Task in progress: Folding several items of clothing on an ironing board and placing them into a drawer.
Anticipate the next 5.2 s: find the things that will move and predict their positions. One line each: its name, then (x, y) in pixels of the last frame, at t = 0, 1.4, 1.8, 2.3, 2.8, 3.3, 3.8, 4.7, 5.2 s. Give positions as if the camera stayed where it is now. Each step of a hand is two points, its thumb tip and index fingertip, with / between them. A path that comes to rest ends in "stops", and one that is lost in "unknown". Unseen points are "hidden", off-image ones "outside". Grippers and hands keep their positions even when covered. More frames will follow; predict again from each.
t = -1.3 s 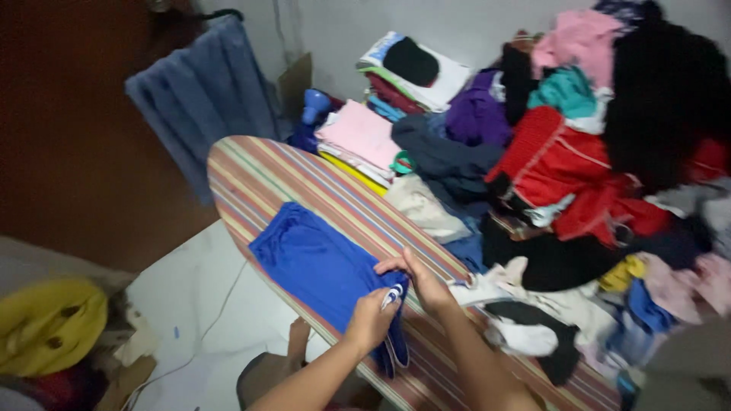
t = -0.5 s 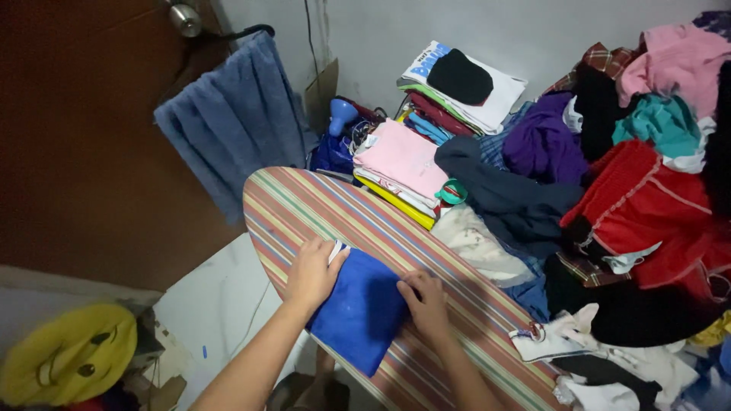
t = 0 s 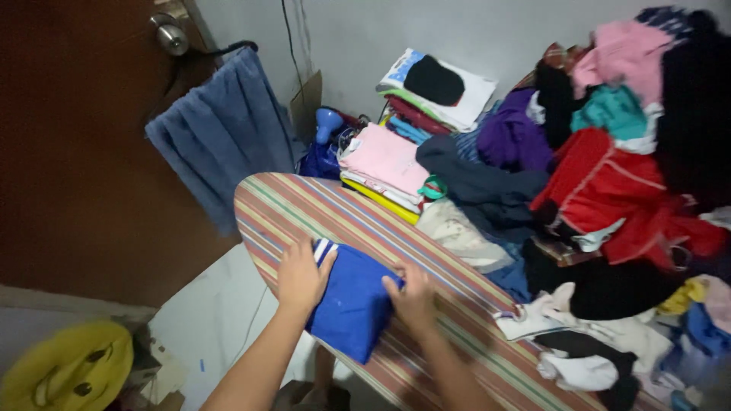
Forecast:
blue shorts with white stripes: (349, 300) (360, 142) (336, 98) (428, 99) (422, 99) (429, 92) stops
folded black socks: (434, 81) (434, 81) (423, 93) (498, 62) (428, 86) (433, 71) (438, 87) stops
black shorts: (692, 120) (692, 120) (692, 120) (692, 120) (692, 120) (692, 120) (692, 120) (598, 192) (535, 272)
red jacket with white stitching: (611, 200) (611, 200) (611, 200) (611, 200) (611, 200) (611, 200) (605, 236) (631, 199) (631, 199)
left hand: (334, 252)/(308, 240) (355, 90)/(355, 103) (330, 41)/(327, 62) (402, 63)/(395, 71) (391, 74)/(387, 72) (430, 78)/(433, 64) (541, 166)/(544, 161) (656, 145)/(653, 163) (617, 211)/(602, 222)
right hand: (386, 278)/(396, 269) (412, 103)/(413, 100) (430, 92)/(435, 96) (505, 43)/(538, 47) (435, 82)/(437, 85) (456, 81)/(474, 66) (583, 195)/(600, 193) (627, 227)/(647, 204) (643, 245)/(641, 217)

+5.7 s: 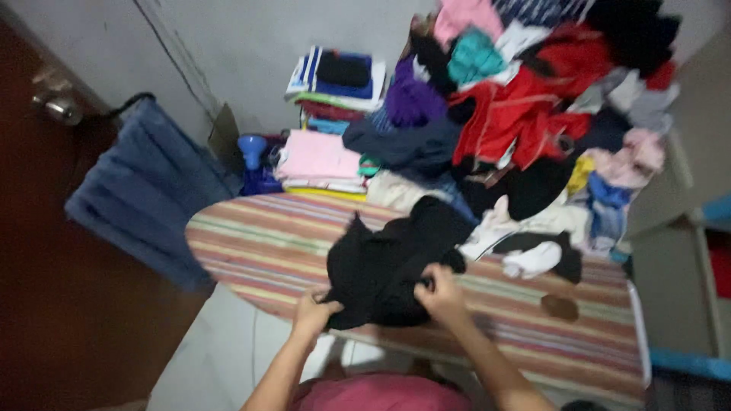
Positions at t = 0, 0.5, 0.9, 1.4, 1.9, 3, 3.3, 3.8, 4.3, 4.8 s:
black shorts: (388, 265) (354, 278) (335, 248) (385, 229) (386, 233) (408, 204) (413, 183) (424, 207) (413, 252) (415, 252)
left hand: (339, 305)/(329, 293) (278, 243)/(299, 231) (304, 234)/(305, 219) (325, 202)/(362, 194) (309, 185)/(350, 185) (325, 204)/(333, 199) (298, 141)/(301, 141) (330, 212)/(332, 195) (359, 290)/(356, 266) (359, 307)/(360, 287)
right hand: (412, 296)/(416, 283) (393, 273)/(391, 251) (382, 228)/(363, 226) (438, 221)/(430, 216) (471, 201)/(435, 202) (491, 231)/(502, 221) (527, 199)/(531, 187) (500, 257)/(507, 247) (463, 314)/(465, 289) (483, 334)/(484, 309)

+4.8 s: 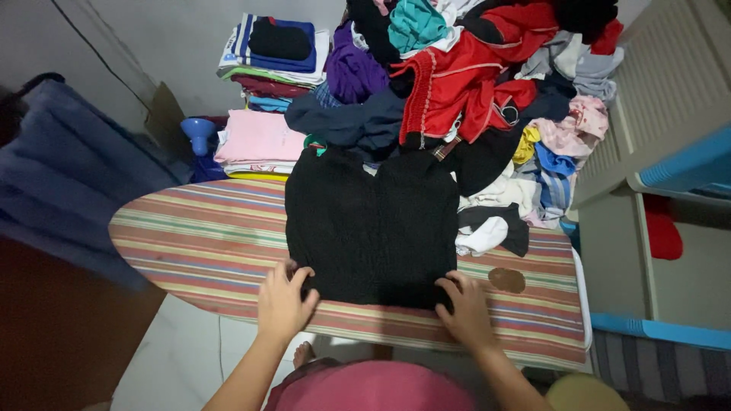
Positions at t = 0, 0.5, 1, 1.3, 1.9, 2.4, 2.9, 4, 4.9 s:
black shorts: (372, 231) (378, 230) (378, 226) (322, 241) (329, 234) (339, 248) (344, 247) (321, 235) (301, 211)
left hand: (311, 295)/(310, 274) (390, 308)/(377, 267) (350, 298)/(354, 278) (257, 312)/(255, 279) (312, 313)/(306, 301) (329, 324)/(298, 314) (305, 323)/(293, 306) (305, 338)/(295, 316) (235, 248)/(229, 248)
right hand: (439, 306)/(438, 283) (444, 313)/(439, 287) (440, 313)/(430, 289) (416, 238)/(413, 225) (437, 193)/(439, 191) (448, 238)/(454, 233) (467, 206)/(461, 202) (450, 223)/(432, 211) (303, 156)/(299, 148)

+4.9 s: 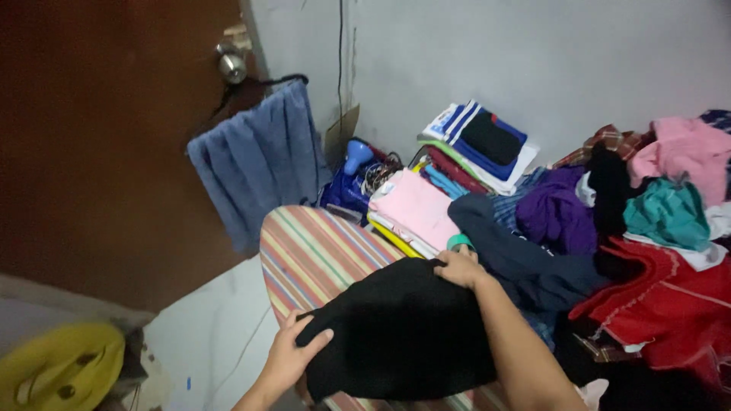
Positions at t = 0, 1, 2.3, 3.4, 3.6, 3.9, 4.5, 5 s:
black shorts: (402, 329) (469, 402) outside outside outside outside outside outside
left hand: (329, 332)/(322, 322) (347, 367)/(377, 349) (391, 379)/(392, 360) outside/(513, 406) outside/(508, 401) (457, 382)/(472, 349) (369, 365)/(382, 320) outside
right hand: (435, 270)/(435, 258) outside outside outside outside (513, 407)/(527, 396) outside outside

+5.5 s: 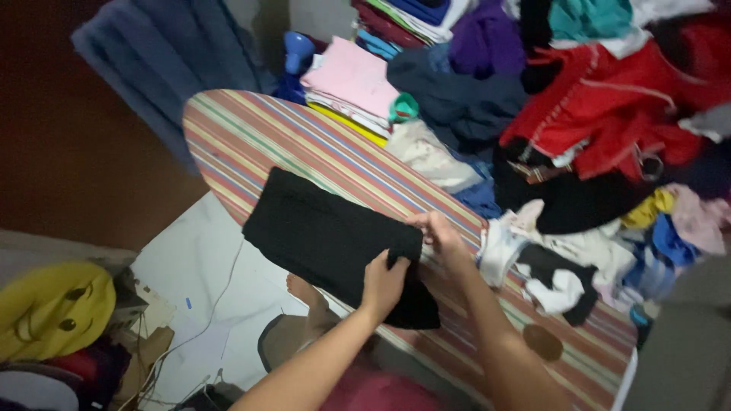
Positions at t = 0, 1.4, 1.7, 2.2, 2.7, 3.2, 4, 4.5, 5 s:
black shorts: (337, 245) (311, 232) (312, 227) (272, 161) (426, 213) outside outside outside (676, 378)
left hand: (406, 258)/(402, 257) (297, 191)/(260, 192) (286, 179)/(267, 196) (245, 104)/(240, 124) (411, 136)/(415, 149) outside/(692, 365) outside outside (648, 333)/(634, 323)
right hand: (433, 215)/(410, 222) (355, 220)/(350, 234) (335, 203)/(335, 198) (301, 136)/(301, 144) (509, 199)/(481, 190) outside outside outside outside

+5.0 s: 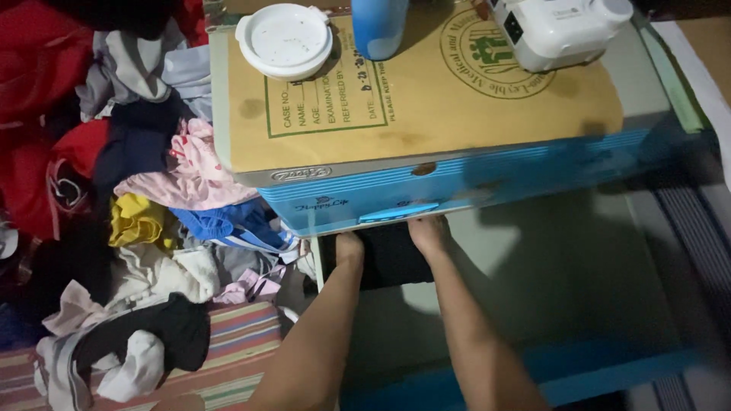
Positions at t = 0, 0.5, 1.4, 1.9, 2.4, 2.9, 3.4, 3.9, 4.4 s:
black shorts: (386, 253) (381, 264) hidden hidden hidden hidden (227, 400) stops
red jacket with white stitching: (40, 143) (40, 143) (40, 143) outside outside stops
left hand: (350, 234)/(345, 230) (342, 253)/(327, 252) outside outside outside outside outside outside outside
right hand: (411, 206)/(421, 202) (397, 225)/(424, 218) outside outside outside outside outside outside outside

